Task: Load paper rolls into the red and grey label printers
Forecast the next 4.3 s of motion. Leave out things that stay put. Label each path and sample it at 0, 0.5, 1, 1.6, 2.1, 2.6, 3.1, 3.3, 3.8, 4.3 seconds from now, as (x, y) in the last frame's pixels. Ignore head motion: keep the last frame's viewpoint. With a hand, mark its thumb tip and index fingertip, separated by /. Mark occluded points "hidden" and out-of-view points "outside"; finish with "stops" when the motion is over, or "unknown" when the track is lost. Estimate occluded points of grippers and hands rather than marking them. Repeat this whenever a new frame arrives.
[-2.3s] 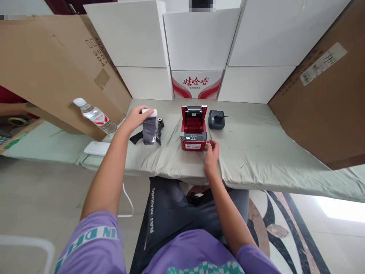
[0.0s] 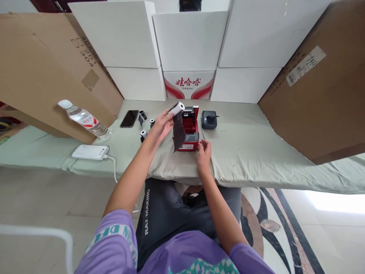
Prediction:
paper roll with long dark tail: (177, 110) (185, 127) (186, 128) (186, 131) (187, 131) (189, 132) (187, 131) (187, 131) hidden hidden
left hand: (175, 113)/(177, 112) (186, 130)/(183, 125) (186, 129)/(184, 126) (184, 129)/(184, 128) (193, 133)/(193, 131) (188, 139)/(193, 136) (181, 117)/(185, 117) (179, 114)/(184, 104) (182, 131)/(188, 131) (176, 122)/(176, 117)
right hand: (201, 144)/(201, 142) (201, 144)/(201, 142) (201, 144)/(201, 141) (200, 144)/(200, 142) (201, 144)/(201, 142) (201, 144)/(201, 142) (201, 144)/(201, 142) (201, 144)/(201, 141) (200, 144)/(200, 142) (199, 121)/(197, 121)

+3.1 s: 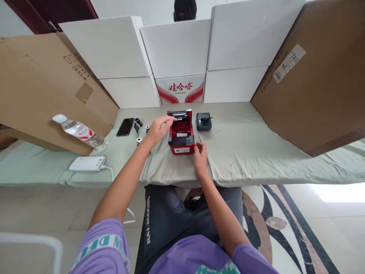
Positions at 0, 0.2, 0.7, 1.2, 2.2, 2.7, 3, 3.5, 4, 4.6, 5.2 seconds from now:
red label printer: (182, 139) (182, 139) (183, 138) (182, 138) (181, 137) (175, 117) stops
grey label printer: (204, 121) (204, 121) (204, 121) (204, 121) (204, 121) (204, 121) (204, 121) (203, 121) (197, 140) (195, 142) (196, 143)
left hand: (173, 122)/(178, 120) (173, 118)/(176, 109) (177, 135)/(183, 134) (171, 127)/(170, 121) (169, 136)/(170, 132) (164, 118)/(169, 118) (163, 116)/(167, 115) (165, 121)/(164, 120) (187, 131)/(190, 129) (184, 151)/(189, 139) (184, 150)/(190, 140)
right hand: (196, 146)/(196, 144) (196, 146)/(196, 144) (196, 147)/(196, 144) (193, 123)/(191, 123) (190, 136)/(193, 129) (174, 124)/(182, 112) (175, 123)/(180, 112) (199, 128)/(211, 121) (192, 147)/(204, 136) (188, 151)/(205, 140) (187, 151)/(206, 138)

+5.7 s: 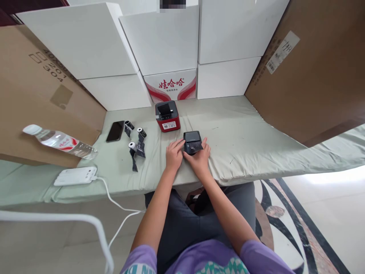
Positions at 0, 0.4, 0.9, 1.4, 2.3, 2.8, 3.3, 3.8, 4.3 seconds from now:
paper roll with dark tail: (132, 148) (132, 148) (132, 148) (132, 148) (134, 146) (135, 146) (131, 146) (186, 126) (192, 134)
paper roll with dark wrap: hidden hidden (192, 139) (193, 136) (149, 137) stops
left hand: (178, 149)/(186, 140) (181, 143)/(187, 132) (185, 135)/(190, 132) (189, 140)/(192, 137) (154, 136)/(150, 134) (134, 145)/(133, 142) (133, 147)/(132, 145) (182, 128)/(182, 123) (187, 135)/(191, 130)

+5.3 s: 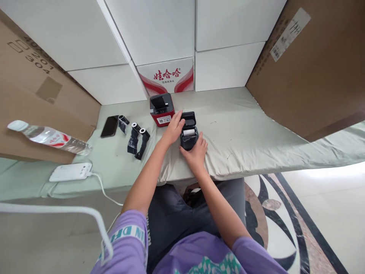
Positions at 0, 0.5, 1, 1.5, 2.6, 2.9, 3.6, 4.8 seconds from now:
red label printer: (162, 110) (162, 110) (162, 110) (162, 110) (167, 122) (173, 129) (173, 133) (169, 135)
grey label printer: (189, 135) (188, 138) (188, 138) (192, 106) stops
left hand: (183, 119)/(185, 113) (184, 130)/(185, 124) (185, 134)/(183, 126) (181, 131)/(184, 128) (156, 127)/(161, 124) (161, 134)/(163, 130) (162, 134)/(160, 132) (166, 132)/(168, 130)
right hand: (182, 146)/(201, 132) (182, 146)/(197, 132) (182, 147)/(195, 133) (187, 116)/(201, 103) (168, 134)/(176, 113) (175, 143)/(188, 122) (177, 142)/(187, 122) (177, 138)/(184, 122)

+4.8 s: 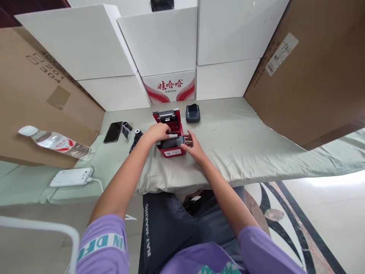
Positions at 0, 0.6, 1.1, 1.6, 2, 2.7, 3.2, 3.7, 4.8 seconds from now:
paper roll with long dark tail: (171, 136) (170, 132) (119, 134) (124, 137) (125, 138) (128, 139) stops
paper roll with dark wrap: (146, 139) (146, 139) (146, 139) (146, 139) (148, 140) (161, 120) (162, 119) (169, 135) hidden
left hand: (169, 139)/(170, 136) (167, 135)/(167, 129) (121, 132)/(119, 128) (130, 136)/(128, 133) (147, 141)/(151, 138) (158, 117)/(160, 118) (157, 118)/(163, 119) (165, 137)/(170, 132) (167, 118)/(169, 121)

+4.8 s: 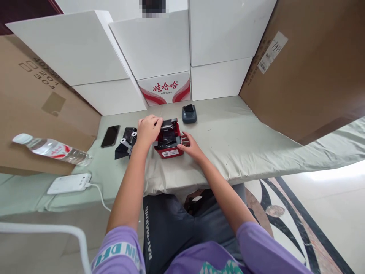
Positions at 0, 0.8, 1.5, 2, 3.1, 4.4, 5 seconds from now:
red label printer: (169, 141) (168, 138) (168, 138) (169, 138) (169, 127) (167, 121) (166, 121)
grey label printer: (189, 113) (189, 113) (189, 113) (189, 113) (189, 113) (189, 116) (191, 128)
left hand: (163, 119)/(166, 122) (165, 140)/(168, 140) (167, 134)/(170, 134) (172, 140)/(169, 135) (160, 133)/(162, 125) (159, 125)/(157, 120) (159, 124)/(158, 119)
right hand: (176, 145)/(181, 131) (177, 144)/(181, 130) (177, 144)/(181, 130) (177, 144)/(181, 131) (172, 139)/(176, 122) (185, 123)/(198, 112) (186, 130)/(206, 121)

